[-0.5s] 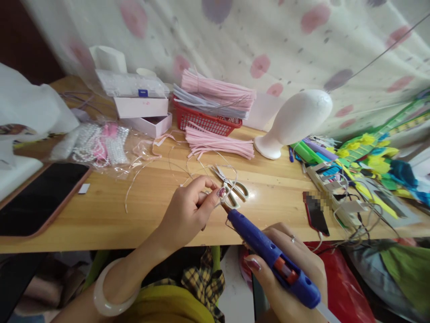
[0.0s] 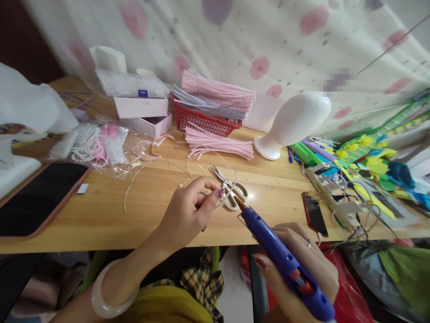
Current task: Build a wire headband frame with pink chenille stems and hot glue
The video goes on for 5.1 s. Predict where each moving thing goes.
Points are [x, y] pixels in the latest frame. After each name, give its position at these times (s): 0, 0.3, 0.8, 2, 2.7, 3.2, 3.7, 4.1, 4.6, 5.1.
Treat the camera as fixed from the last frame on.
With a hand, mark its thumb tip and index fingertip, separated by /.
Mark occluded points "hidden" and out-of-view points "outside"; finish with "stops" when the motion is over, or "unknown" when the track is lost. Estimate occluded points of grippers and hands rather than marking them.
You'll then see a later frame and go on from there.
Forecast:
blue hot glue gun: [282, 258] [251, 250] [251, 244] [282, 254] [275, 254] [286, 234] [282, 224] [278, 233] [272, 201] [266, 201]
thin white wire frame: [224, 197] [222, 194] [224, 195] [219, 207] [214, 213] [213, 210] [214, 211] [208, 211] [199, 204] [199, 201]
left hand: [221, 191]/[218, 198] [221, 190]/[218, 195] [225, 192]/[222, 196] [220, 197]/[212, 203] [212, 206]/[207, 207] [211, 209]/[203, 214] [210, 211]/[203, 215] [207, 207]/[199, 211] [197, 203]/[188, 210] [198, 198]/[194, 203]
right hand: [254, 250]/[265, 250] [262, 239]/[246, 234] [274, 229]/[255, 225] [291, 275]/[256, 262] [270, 255]/[254, 258] [273, 226]/[261, 232] [268, 220]/[264, 221] [260, 227]/[259, 228] [266, 205]/[268, 200] [263, 207]/[267, 206]

